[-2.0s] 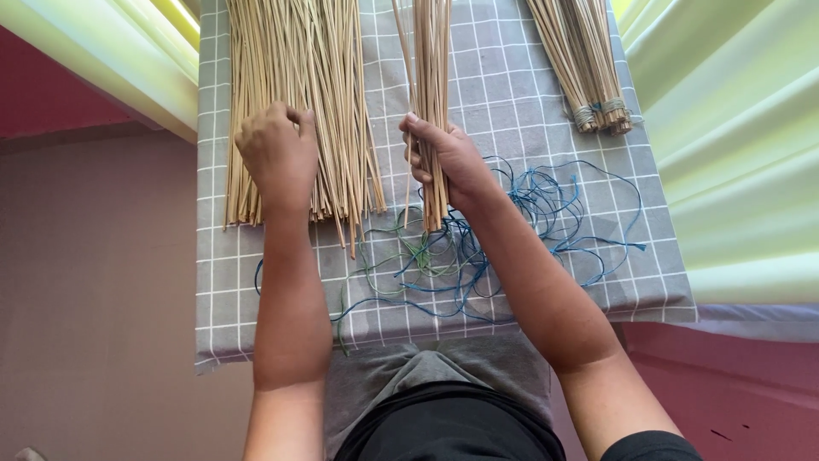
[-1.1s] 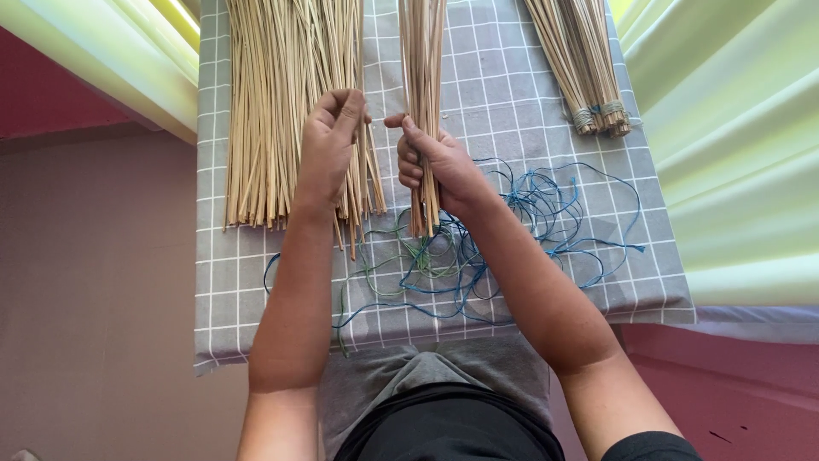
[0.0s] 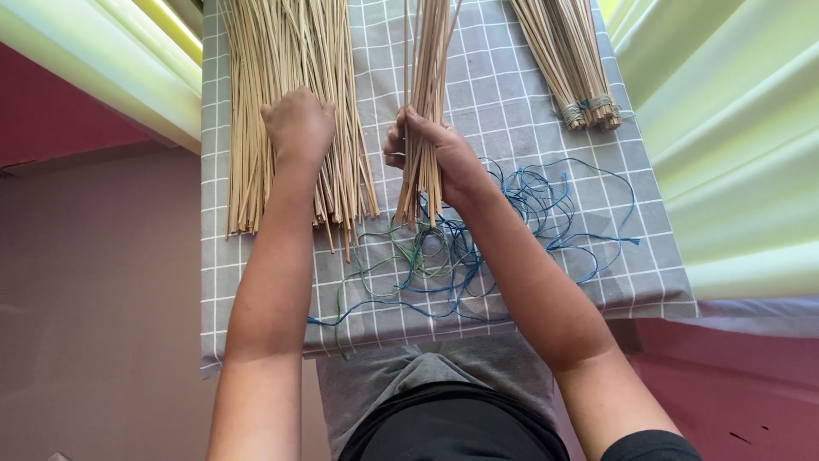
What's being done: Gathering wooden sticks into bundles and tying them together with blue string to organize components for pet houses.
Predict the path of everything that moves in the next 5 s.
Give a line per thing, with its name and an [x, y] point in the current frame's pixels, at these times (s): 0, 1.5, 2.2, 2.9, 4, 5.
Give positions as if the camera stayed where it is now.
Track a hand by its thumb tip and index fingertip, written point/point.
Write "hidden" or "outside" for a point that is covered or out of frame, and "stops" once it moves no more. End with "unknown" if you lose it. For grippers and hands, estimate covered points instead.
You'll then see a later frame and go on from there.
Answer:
left hand: [326, 109]/[314, 115] [356, 118]/[352, 120] [346, 257]/[348, 215] [366, 182]/[356, 176] [344, 146]/[337, 164] [414, 205]/[425, 180]
right hand: [413, 111]/[401, 121] [414, 110]/[395, 113] [418, 102]/[400, 107] [420, 100]/[403, 104] [422, 106]/[408, 111] [432, 102]/[423, 117]

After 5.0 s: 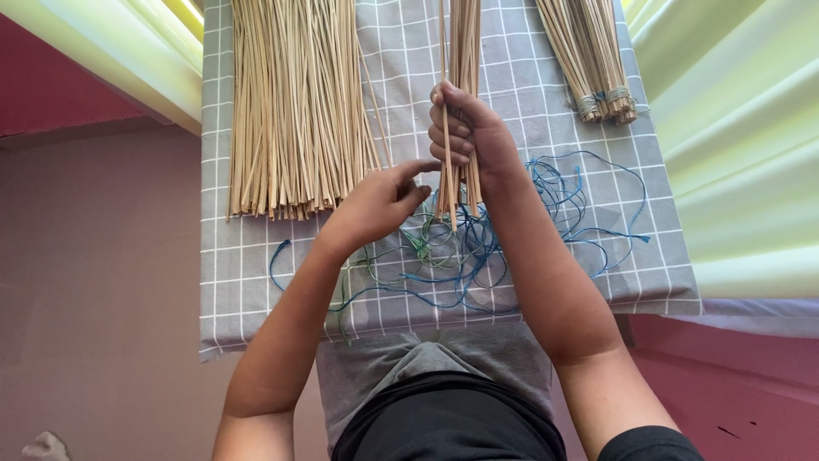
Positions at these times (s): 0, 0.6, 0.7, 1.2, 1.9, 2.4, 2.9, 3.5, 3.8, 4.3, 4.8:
bundle of thin wooden sticks: [463, 70] [473, 67] [469, 67] [457, 68] [429, 72] [442, 72] stops
left hand: [425, 194]/[438, 169] [425, 204]/[445, 191] [414, 189]/[431, 169] [389, 153]/[373, 163] [411, 149]/[409, 162] [357, 128]/[336, 125] [356, 107]/[351, 118] [347, 119]/[344, 123] [335, 119]/[320, 123] [334, 116]/[322, 121] [334, 111]/[320, 117]
right hand: [450, 87]/[441, 102] [465, 80]/[460, 103] [462, 82]/[461, 107] [450, 91]/[438, 94] [411, 108]/[408, 124] [421, 100]/[418, 122] [427, 97]/[414, 110] stops

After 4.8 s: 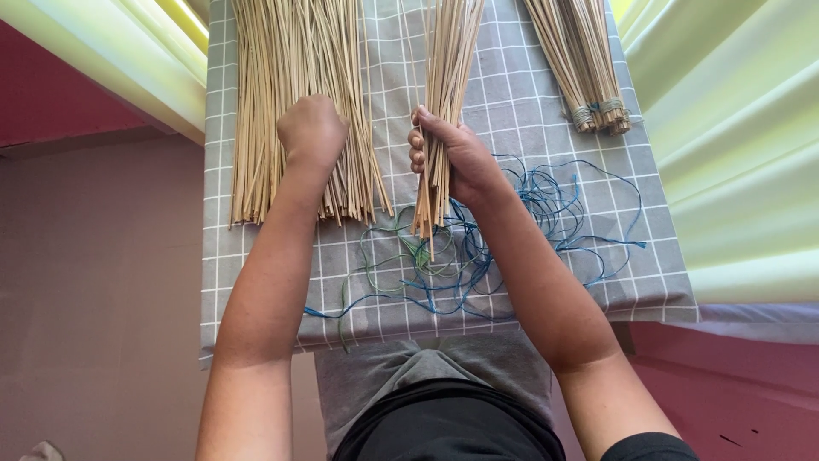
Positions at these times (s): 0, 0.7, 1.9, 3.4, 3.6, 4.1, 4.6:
bundle of thin wooden sticks: [447, 79] [451, 80] [454, 80] [458, 78] [447, 78] [393, 87] [360, 36]
left hand: [335, 119]/[322, 125] [325, 84]/[330, 100] [361, 142]/[345, 144] [374, 151]/[365, 145] [382, 119]/[383, 121] [402, 28]/[418, 42] outside/[382, 15]
right hand: [425, 108]/[418, 120] [426, 110]/[419, 114] [428, 107]/[426, 116] [441, 102]/[421, 94] [436, 106]/[407, 94] [406, 169]/[389, 168] [449, 92]/[427, 94]

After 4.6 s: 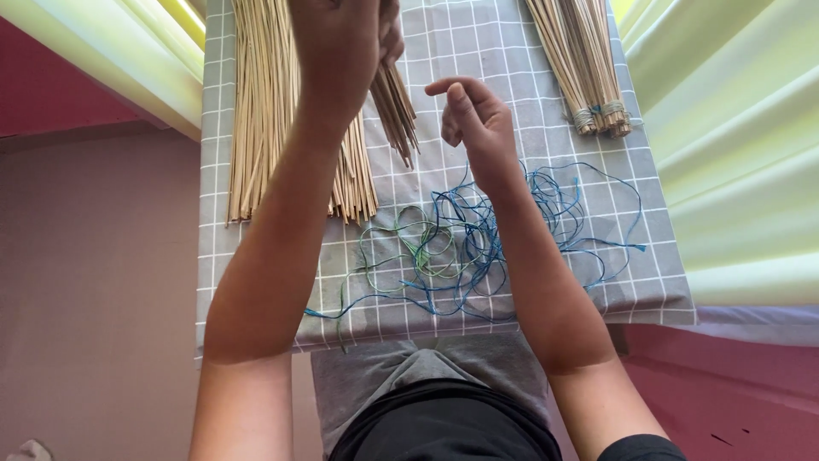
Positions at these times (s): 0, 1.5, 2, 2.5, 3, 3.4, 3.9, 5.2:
bundle of thin wooden sticks: [365, 32] [419, 29] [396, 30] [395, 34] [410, 35] [397, 34] [410, 38] [286, 78]
left hand: outside/[387, 11] [455, 59]/[441, 76] [439, 64]/[424, 87] [436, 63]/[427, 86] [448, 70]/[424, 100] [438, 74]/[423, 102] [447, 83]/[425, 118] [365, 102]/[356, 149]
right hand: [453, 91]/[430, 92] [400, 162]/[411, 149] [402, 170]/[414, 156] [405, 164]/[408, 152] [406, 172]/[410, 160] [415, 169]/[411, 157] [416, 170]/[416, 161] [406, 207]/[418, 169]

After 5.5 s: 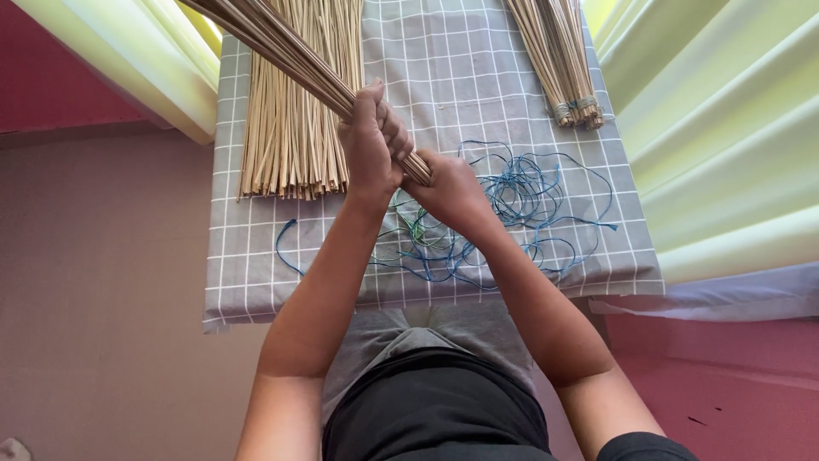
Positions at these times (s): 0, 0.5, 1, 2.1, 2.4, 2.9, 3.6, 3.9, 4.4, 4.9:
bundle of thin wooden sticks: [301, 67] [348, 72] [246, 128] [234, 225] [238, 226] [242, 245] [258, 246] [259, 246] [297, 208] [292, 209]
piece of blue string: hidden hidden hidden hidden hidden hidden [494, 189] [509, 94] [489, 130] [467, 70]
left hand: [372, 87]/[367, 124] [346, 105]/[382, 97] [419, 193]/[418, 203] [388, 216]/[391, 215] [386, 215]/[382, 219] [386, 224]/[386, 226] [396, 234]/[392, 233] [401, 221]/[392, 221] [430, 145]/[433, 113] [410, 149]/[415, 144]
right hand: [403, 185]/[418, 181] [411, 193]/[435, 212] [416, 249]/[447, 256] [510, 198]/[509, 185] [503, 184]/[500, 170] [482, 180]/[474, 151] [495, 187]/[499, 174] [531, 97]/[533, 87] [491, 116]/[482, 104] [520, 86]/[524, 54]

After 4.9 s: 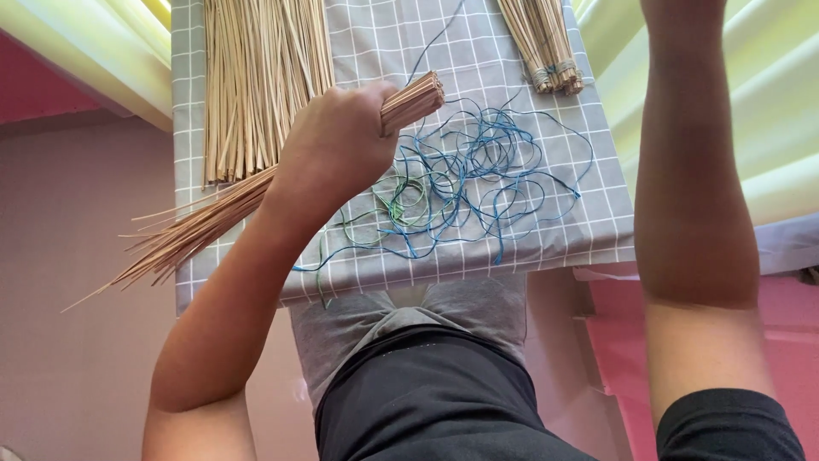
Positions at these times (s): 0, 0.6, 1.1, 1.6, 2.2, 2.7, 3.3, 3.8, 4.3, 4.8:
bundle of thin wooden sticks: [262, 188] [240, 195] [221, 207] [224, 211] [231, 220] [225, 226] [195, 231] [184, 221] [184, 216] [198, 228]
piece of blue string: [442, 31] [435, 113] [433, 128] [442, 126] [419, 159] [419, 154] [421, 155] [413, 182] [416, 176] [425, 183]
left hand: [385, 119]/[390, 114] [399, 150]/[388, 151] [373, 166]/[372, 173] [368, 168]/[366, 176] [378, 177]/[379, 183] [367, 173]/[378, 193] [354, 166]/[352, 172] [420, 206]/[369, 171] [393, 186]/[372, 177] [404, 215]/[396, 206]
right hand: [500, 47]/[502, 12] [466, 137]/[425, 71] [443, 131]/[442, 125] [462, 125]/[460, 122] [428, 158]/[416, 142] [431, 161]/[427, 146] [440, 160]/[433, 156] [418, 178]/[422, 173] [430, 174]/[432, 165] [432, 152]/[433, 151]

